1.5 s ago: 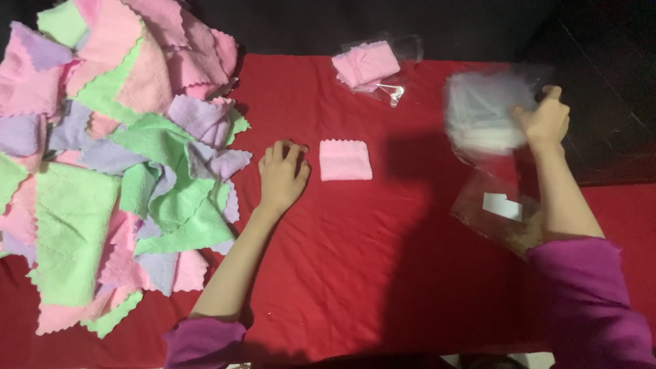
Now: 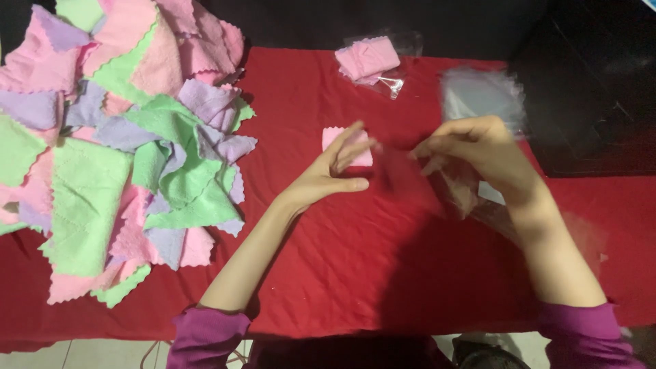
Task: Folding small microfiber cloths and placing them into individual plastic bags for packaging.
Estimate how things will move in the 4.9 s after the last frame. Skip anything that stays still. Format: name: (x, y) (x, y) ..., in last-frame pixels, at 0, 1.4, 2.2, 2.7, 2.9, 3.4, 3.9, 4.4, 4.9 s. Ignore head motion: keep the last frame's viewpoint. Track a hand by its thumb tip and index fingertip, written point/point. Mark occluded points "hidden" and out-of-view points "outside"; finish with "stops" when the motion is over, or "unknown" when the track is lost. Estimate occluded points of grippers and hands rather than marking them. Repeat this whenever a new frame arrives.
pink and purple microfiber cloth: (346, 147) (346, 147) (345, 147) (378, 157) (377, 148) (370, 168) (371, 168) (373, 166) (378, 164)
small clear plastic bag: (406, 179) (354, 118) (295, 124) (290, 122) (290, 121) (305, 122) (309, 127) (317, 134) (320, 138)
left hand: (370, 191)/(361, 122) (357, 159)/(364, 157) (294, 132)/(302, 122) (288, 128)/(296, 118) (288, 128)/(295, 118) (305, 133)/(314, 123) (317, 138)/(330, 131) (332, 152)/(339, 134) (337, 174)/(337, 124)
right hand: (431, 146)/(424, 153) (391, 140)/(392, 136) (352, 166)/(348, 148) (391, 137)/(382, 142) (390, 141)/(384, 145) (370, 161)/(371, 145) (367, 163)/(376, 137) (370, 156)/(380, 135) (362, 164)/(387, 120)

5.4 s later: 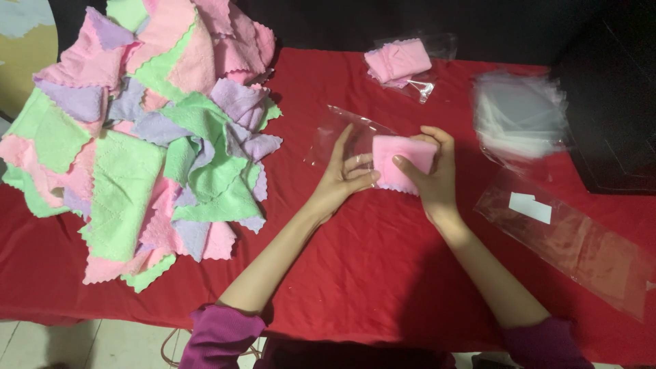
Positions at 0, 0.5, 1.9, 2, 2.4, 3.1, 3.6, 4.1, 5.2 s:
pink and purple microfiber cloth: (402, 164) (395, 158) (365, 149) (364, 151) (362, 150) (349, 143) (400, 25) stops
small clear plastic bag: (348, 144) (343, 131) (354, 143) (357, 146) (361, 148) (352, 144) (404, 27) stops
pink and green microfiber cloth: (162, 53) (162, 53) (162, 53) (162, 53) (162, 53) (162, 53) (162, 53) (163, 49) (391, 212)
left hand: (380, 177)/(350, 126) (374, 167)/(345, 122) (363, 150)/(366, 149) (371, 157)/(373, 156) (392, 167)/(385, 170) (334, 138)/(329, 134) (295, 130)/(294, 110) (207, 60)/(194, 46) (358, 173)/(367, 154)
right hand: (394, 157)/(425, 127) (396, 156)/(406, 139) (387, 167)/(390, 159) (387, 170)/(391, 161) (387, 172)/(388, 166) (374, 153)/(396, 126) (429, 49)/(469, 36) (398, 210)/(391, 188) (429, 220)/(406, 190)

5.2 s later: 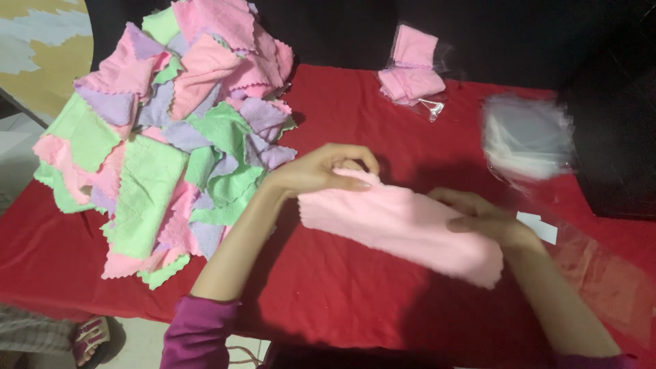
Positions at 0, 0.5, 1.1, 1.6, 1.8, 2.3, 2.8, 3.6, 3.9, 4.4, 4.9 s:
pink and green microfiber cloth: (402, 225) (376, 228) (378, 188) (378, 164) (379, 175) (380, 176) (408, 178) (409, 178) (405, 177) stops
left hand: (372, 186)/(381, 169) (391, 206)/(406, 200) (330, 151)/(330, 147) (326, 179)/(339, 173) (324, 193)/(337, 187) (330, 164)/(318, 154) (394, 175)/(389, 158) (380, 151)/(366, 151) (366, 150)/(362, 147) (375, 198)/(370, 163) (369, 219)/(366, 163)
right hand: (438, 235)/(416, 205) (409, 239)/(390, 195) (457, 173)/(449, 165) (444, 196)/(440, 190) (442, 213)/(432, 207) (441, 205)/(439, 192) (449, 202)/(448, 190) (410, 232)/(403, 214) (406, 237)/(397, 219) (406, 238)/(395, 221) (438, 203)/(452, 181)

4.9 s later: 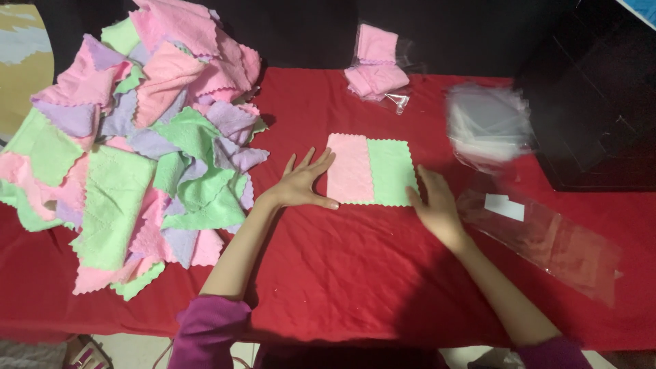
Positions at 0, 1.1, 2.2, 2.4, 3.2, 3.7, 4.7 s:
pink and green microfiber cloth: (371, 171) (343, 167) (341, 169) (341, 168) (344, 167) (346, 150) (344, 146)
left hand: (341, 211)/(335, 157) (326, 173)/(328, 153) (330, 181)/(333, 177) (328, 183)/(331, 178) (325, 191)/(332, 169) (332, 157)/(326, 166) (317, 138)/(317, 151)
right hand: (407, 190)/(419, 168) (341, 162)/(336, 158) (366, 201)/(365, 199) (366, 202)/(365, 200) (373, 191)/(364, 167) (368, 153)/(368, 152) (417, 127)/(410, 121)

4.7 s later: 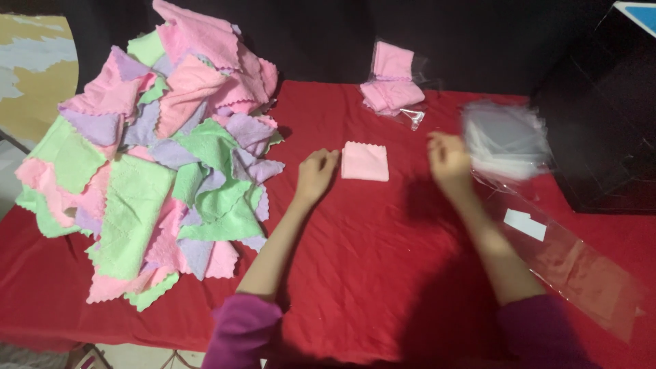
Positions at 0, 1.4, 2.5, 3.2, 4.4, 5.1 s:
pink and green microfiber cloth: (365, 162) (365, 162) (377, 174) (371, 207) (393, 187) (392, 184)
small clear plastic bag: hidden (349, 210) (315, 140) (336, 137) (350, 154) (351, 152)
left hand: (336, 152)/(334, 165) (347, 198)/(356, 193) (312, 149)/(310, 146) (333, 149)/(332, 144) (361, 171)/(359, 143) (362, 169)/(361, 143)
right hand: (436, 144)/(429, 137) (388, 185)/(374, 186) (381, 192)/(387, 176) (369, 198)/(370, 185) (396, 179)/(402, 173) (390, 183)/(401, 169)

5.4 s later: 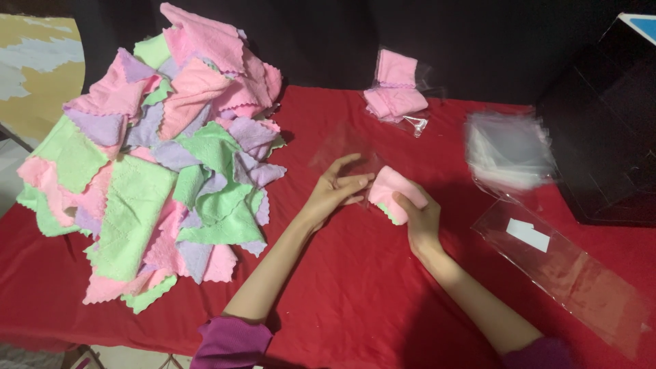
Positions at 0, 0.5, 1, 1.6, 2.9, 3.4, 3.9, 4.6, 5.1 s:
pink and green microfiber cloth: (396, 195) (392, 194) (384, 195) (381, 184) (370, 175) (381, 177) (364, 166) (375, 177) (377, 178)
small clear plastic bag: (348, 161) (346, 166) (349, 163) (357, 165) (363, 165) (370, 168) (357, 161) (369, 169) (377, 177)
left hand: (366, 183)/(359, 154) (364, 179)/(358, 159) (364, 177)/(369, 170) (369, 182)/(371, 172) (370, 179)/(368, 172) (358, 172)/(366, 178) (339, 161)/(354, 170) (350, 166)/(365, 178) (367, 184)/(364, 177)
right hand: (395, 192)/(403, 179) (396, 187)/(396, 179) (385, 192)/(387, 189) (388, 195)/(394, 179) (391, 193)/(387, 199) (391, 195)/(395, 198) (386, 200)/(379, 187) (363, 227)/(362, 189) (363, 225)/(366, 183)

